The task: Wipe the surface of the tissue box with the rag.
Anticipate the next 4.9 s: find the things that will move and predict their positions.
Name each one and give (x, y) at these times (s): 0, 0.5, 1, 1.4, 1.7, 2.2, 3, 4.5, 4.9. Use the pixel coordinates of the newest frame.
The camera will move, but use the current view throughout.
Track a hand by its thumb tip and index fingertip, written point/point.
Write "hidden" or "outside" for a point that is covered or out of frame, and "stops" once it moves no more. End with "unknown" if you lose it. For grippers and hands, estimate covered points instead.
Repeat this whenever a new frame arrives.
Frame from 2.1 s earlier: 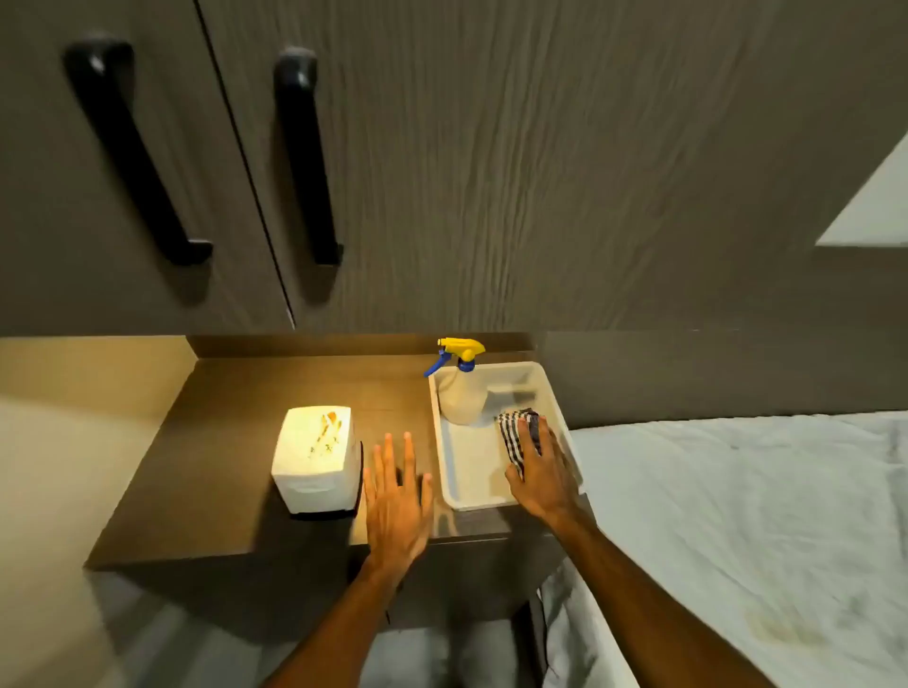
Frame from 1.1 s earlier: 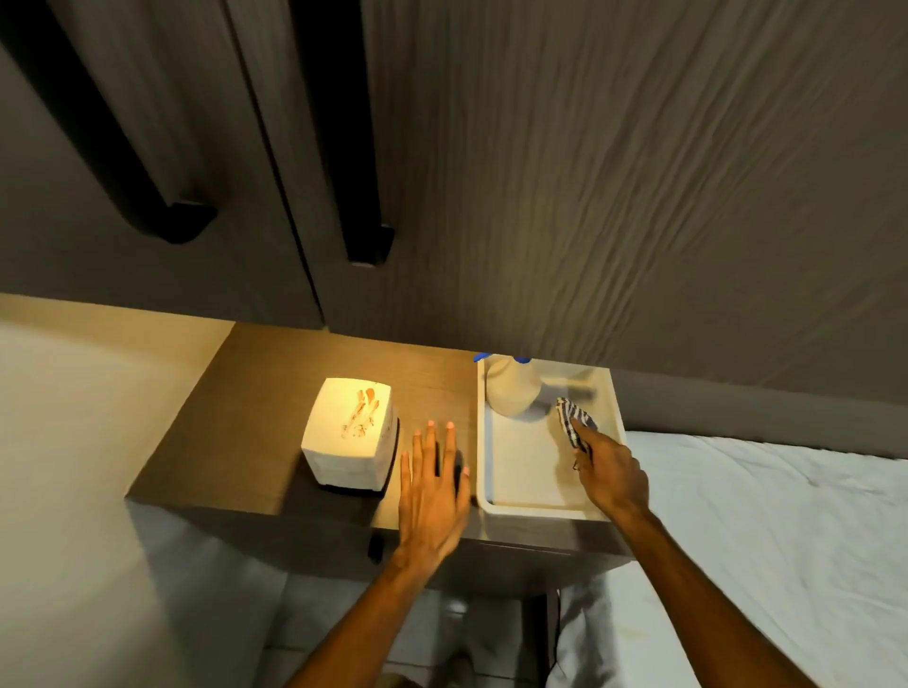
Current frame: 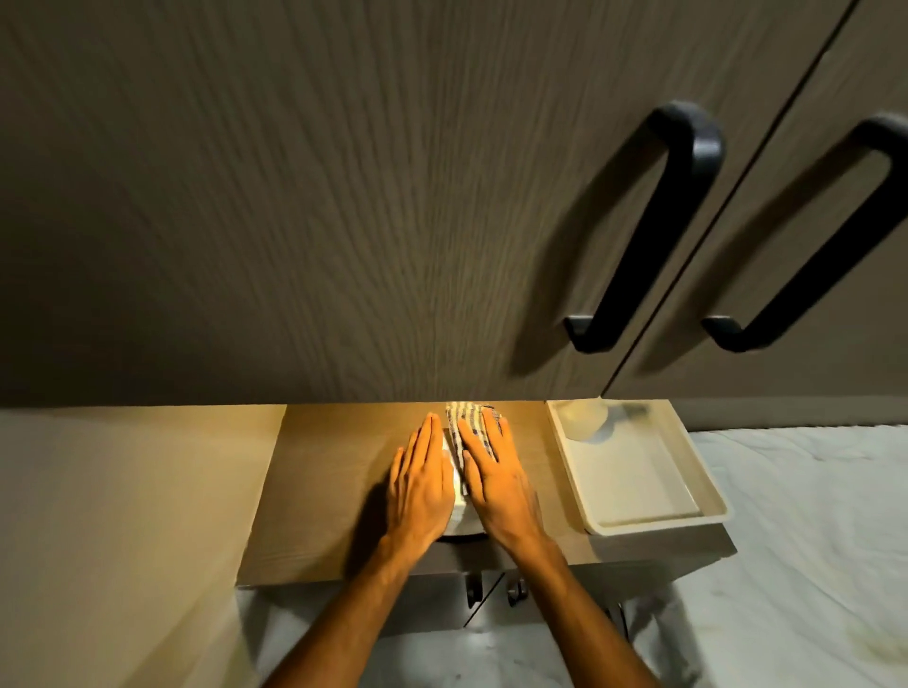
black and white checkered rag: (471, 437) (464, 433) (465, 438) (484, 462) (483, 426) (481, 426) (463, 441) (471, 434) (475, 447)
right hand: (470, 454)/(470, 417) (464, 449)/(462, 411) (460, 460)/(458, 420) (466, 498)/(475, 452) (479, 444)/(490, 410) (477, 443)/(487, 408) (458, 474)/(455, 432) (465, 463)/(464, 424) (466, 488)/(461, 444)

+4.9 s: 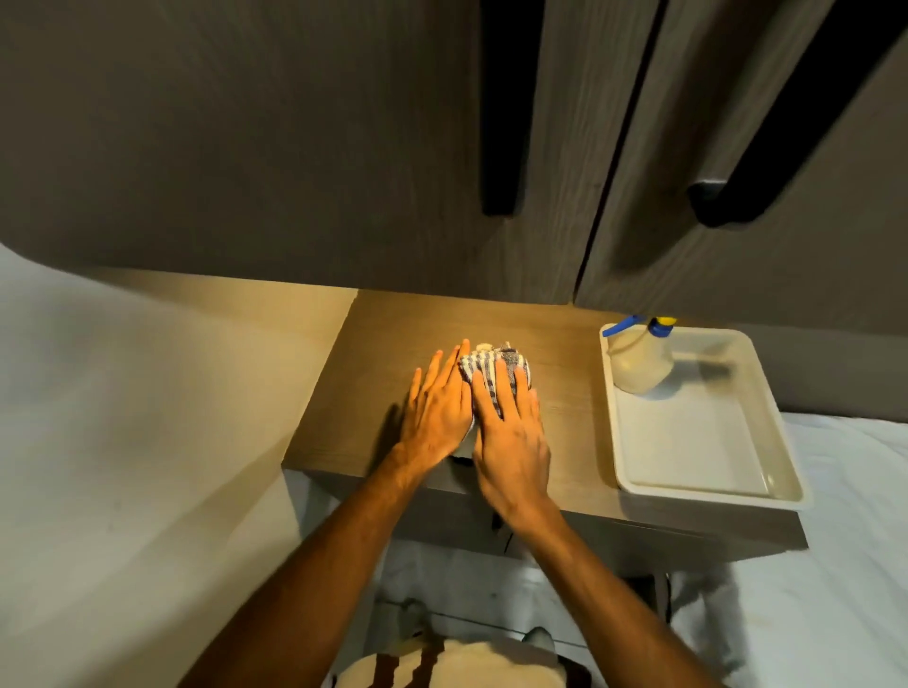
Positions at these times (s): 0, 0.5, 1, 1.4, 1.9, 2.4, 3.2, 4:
black and white checkered rag: (494, 374) (550, 401) (529, 373) (536, 401) (536, 398) (535, 406) (534, 398) (534, 391)
left hand: (477, 388)/(466, 353) (506, 377)/(499, 341) (520, 380)/(509, 343) (513, 379)/(509, 343) (516, 382)/(509, 345) (514, 382)/(508, 345) (514, 382)/(510, 346) (518, 395)/(510, 349)
right hand: (474, 412)/(482, 370) (559, 406)/(560, 389) (531, 388)/(530, 365) (530, 417)/(538, 391) (528, 413)/(535, 386) (528, 421)/(532, 397) (536, 411)/(532, 398) (524, 418)/(536, 389)

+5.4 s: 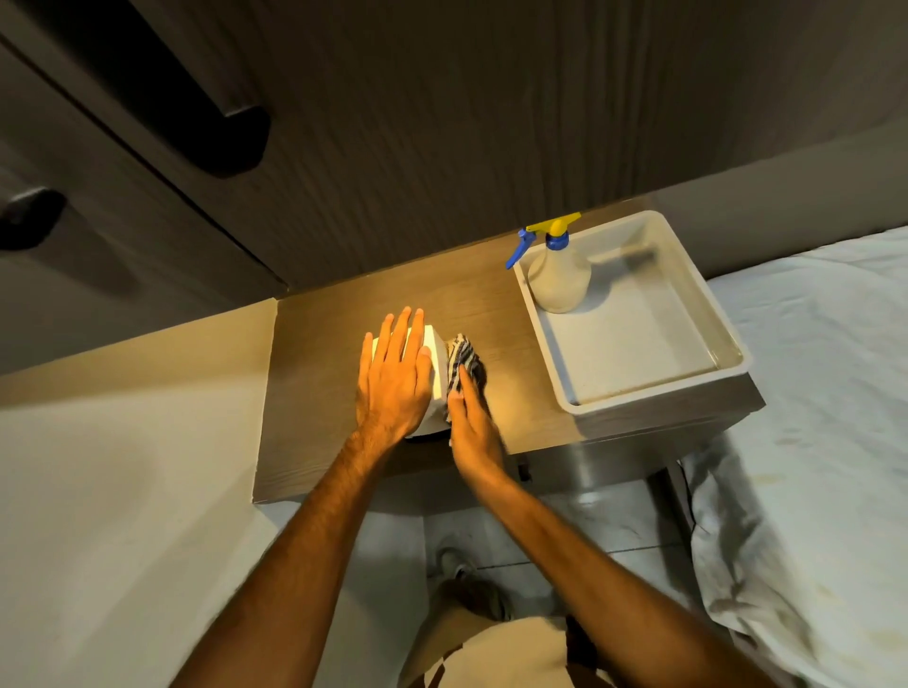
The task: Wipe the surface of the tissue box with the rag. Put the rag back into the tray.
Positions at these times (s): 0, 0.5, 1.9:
black and white checkered rag: (464, 370) (463, 366) (649, 319)
left hand: (422, 350)/(413, 314) (422, 353)/(415, 316) (525, 380)/(495, 353)
right hand: (454, 389)/(462, 364) (454, 386)/(465, 362) (646, 317)/(674, 307)

